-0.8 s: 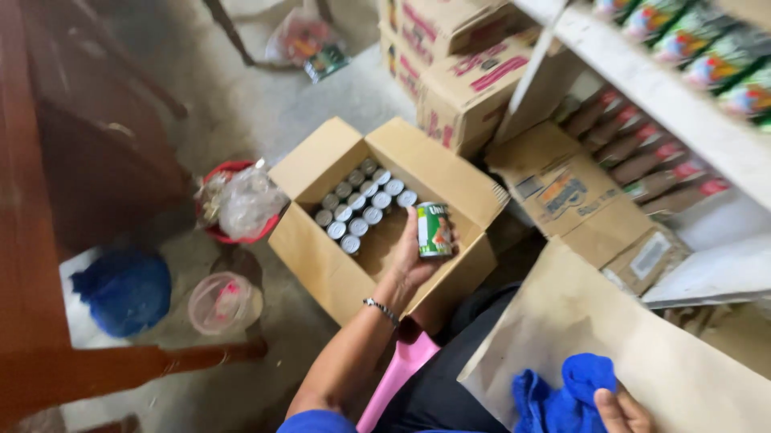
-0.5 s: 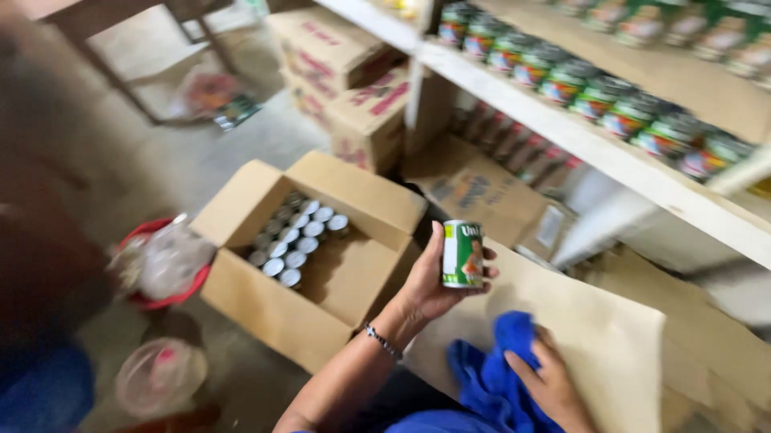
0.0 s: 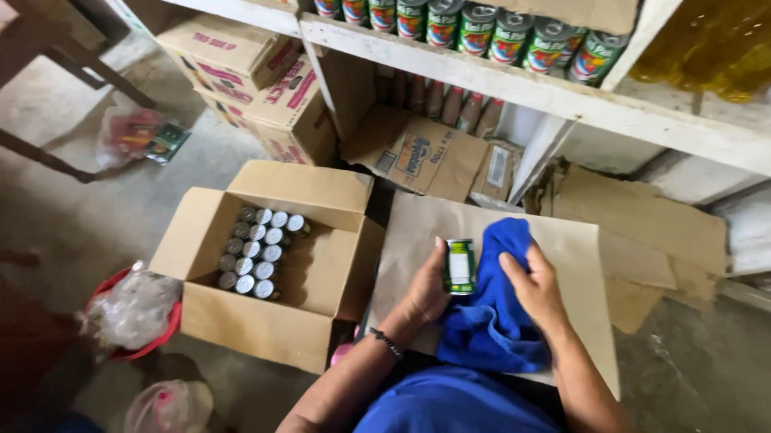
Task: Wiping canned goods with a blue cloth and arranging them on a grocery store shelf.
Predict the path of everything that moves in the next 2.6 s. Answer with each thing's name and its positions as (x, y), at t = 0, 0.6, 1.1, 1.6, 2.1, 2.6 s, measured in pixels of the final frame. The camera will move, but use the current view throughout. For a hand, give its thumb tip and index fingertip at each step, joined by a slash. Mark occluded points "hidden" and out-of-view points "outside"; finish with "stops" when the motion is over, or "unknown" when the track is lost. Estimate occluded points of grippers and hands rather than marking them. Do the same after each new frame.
green Uni-Pak can: (459, 266) (456, 268) (454, 270) (440, 250) (454, 263) (454, 270)
blue cloth: (496, 301) (462, 315) (473, 309) (479, 322) (484, 324) (470, 327)
left hand: (442, 242)/(467, 248) (435, 235)/(464, 242) (432, 236)/(457, 251) (409, 224)/(450, 230) (469, 268)/(463, 239) (464, 283)/(465, 248)
right hand: (498, 262)/(501, 249) (451, 278)/(457, 253) (474, 257)/(473, 236) (497, 286)/(489, 263) (520, 268)/(511, 260) (455, 282)/(457, 270)

